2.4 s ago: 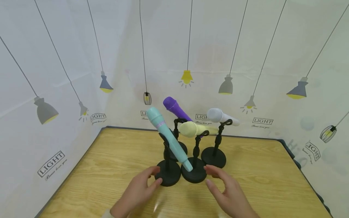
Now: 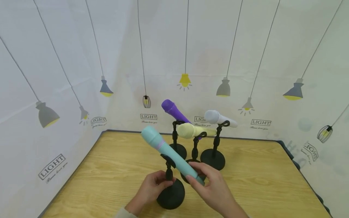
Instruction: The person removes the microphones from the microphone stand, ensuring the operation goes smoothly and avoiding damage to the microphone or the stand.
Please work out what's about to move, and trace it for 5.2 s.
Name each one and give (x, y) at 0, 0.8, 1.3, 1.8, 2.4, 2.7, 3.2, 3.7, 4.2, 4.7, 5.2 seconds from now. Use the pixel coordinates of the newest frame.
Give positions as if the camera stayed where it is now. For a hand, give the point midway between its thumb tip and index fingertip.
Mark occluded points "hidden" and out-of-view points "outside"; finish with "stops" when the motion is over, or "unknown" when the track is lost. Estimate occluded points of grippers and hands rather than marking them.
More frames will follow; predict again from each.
teal microphone: (170, 153) (174, 159) (178, 162) (181, 163) (182, 163) (182, 162) (180, 160) (176, 158) (172, 155) (168, 154) (162, 151)
black microphone stand: (170, 180) (178, 188) (182, 191) (185, 192) stops
left hand: (175, 176) (182, 186) (186, 188) (188, 190) stops
right hand: (187, 167) (185, 162) (180, 159) (177, 159) (177, 159) (176, 159) (175, 157) (172, 155) (169, 153) (164, 152) (158, 150)

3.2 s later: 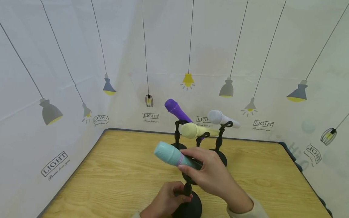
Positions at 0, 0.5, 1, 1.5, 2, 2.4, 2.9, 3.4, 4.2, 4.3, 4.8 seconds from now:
teal microphone: (182, 160) (179, 158) (175, 155) (170, 154) (164, 150) (159, 148) (154, 146) (152, 143) (144, 140) (140, 139) (152, 142)
right hand: (178, 157) (175, 155) (172, 153) (167, 152) (161, 149) (156, 148) (152, 145) (150, 143) (142, 140) (141, 140) (150, 142)

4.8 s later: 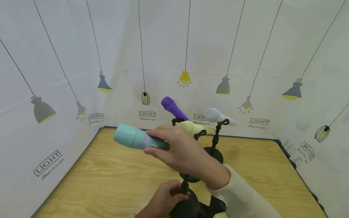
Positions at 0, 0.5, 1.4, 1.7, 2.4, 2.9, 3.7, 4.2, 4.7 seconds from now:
teal microphone: (148, 141) (170, 144) (206, 157) (213, 163) (225, 182) (227, 189) (228, 193) stops
right hand: (147, 141) (168, 144) (200, 153) (206, 157) (218, 168) (222, 173) (224, 181) (225, 185) (226, 184)

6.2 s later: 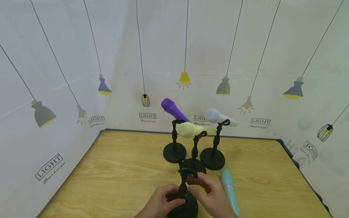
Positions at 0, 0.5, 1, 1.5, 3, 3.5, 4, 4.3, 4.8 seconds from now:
black microphone stand: (183, 191) (183, 190) (183, 190) (184, 190) (183, 191) (183, 191) (183, 191) (181, 190) (173, 186)
left hand: (186, 191) (186, 191) (186, 192) (187, 191) (187, 192) (186, 192) (186, 192) (184, 191) (178, 185)
right hand: (188, 177) (182, 180) (179, 183) (177, 180) (189, 173) (188, 169) (188, 169) (186, 170) (179, 168)

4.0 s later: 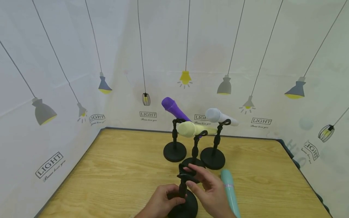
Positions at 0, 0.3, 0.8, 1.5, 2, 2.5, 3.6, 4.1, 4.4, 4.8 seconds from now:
black microphone stand: (183, 190) (181, 189) (173, 185) (160, 176) (151, 168) (141, 158) (125, 145) (122, 141) stops
left hand: (186, 191) (184, 190) (178, 185) (165, 175) (156, 167) (148, 159) (131, 145) (128, 143) (128, 145) (132, 149)
right hand: (188, 169) (186, 169) (179, 167) (167, 165) (162, 163) (155, 161) (144, 160) (143, 161) (145, 161) (150, 159)

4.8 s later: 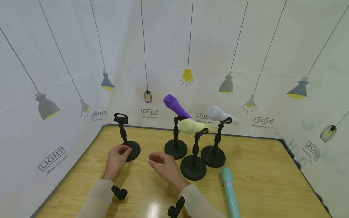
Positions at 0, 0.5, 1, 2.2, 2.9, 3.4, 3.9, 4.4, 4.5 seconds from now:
pale yellow microphone: (196, 127) (196, 127) (196, 127) (196, 127) (196, 127) (196, 129) (195, 133) (192, 139) (192, 140)
black microphone stand: (195, 154) (195, 154) (195, 154) (195, 155) (196, 154) (195, 156) (194, 162) (193, 168) (193, 170)
left hand: (133, 146) (147, 149) (165, 149) (192, 154) (196, 154) (196, 155) (195, 161) (194, 168) (194, 169)
right hand: (151, 156) (162, 154) (175, 151) (202, 142) (210, 132) (207, 130) (203, 133) (197, 139) (195, 140)

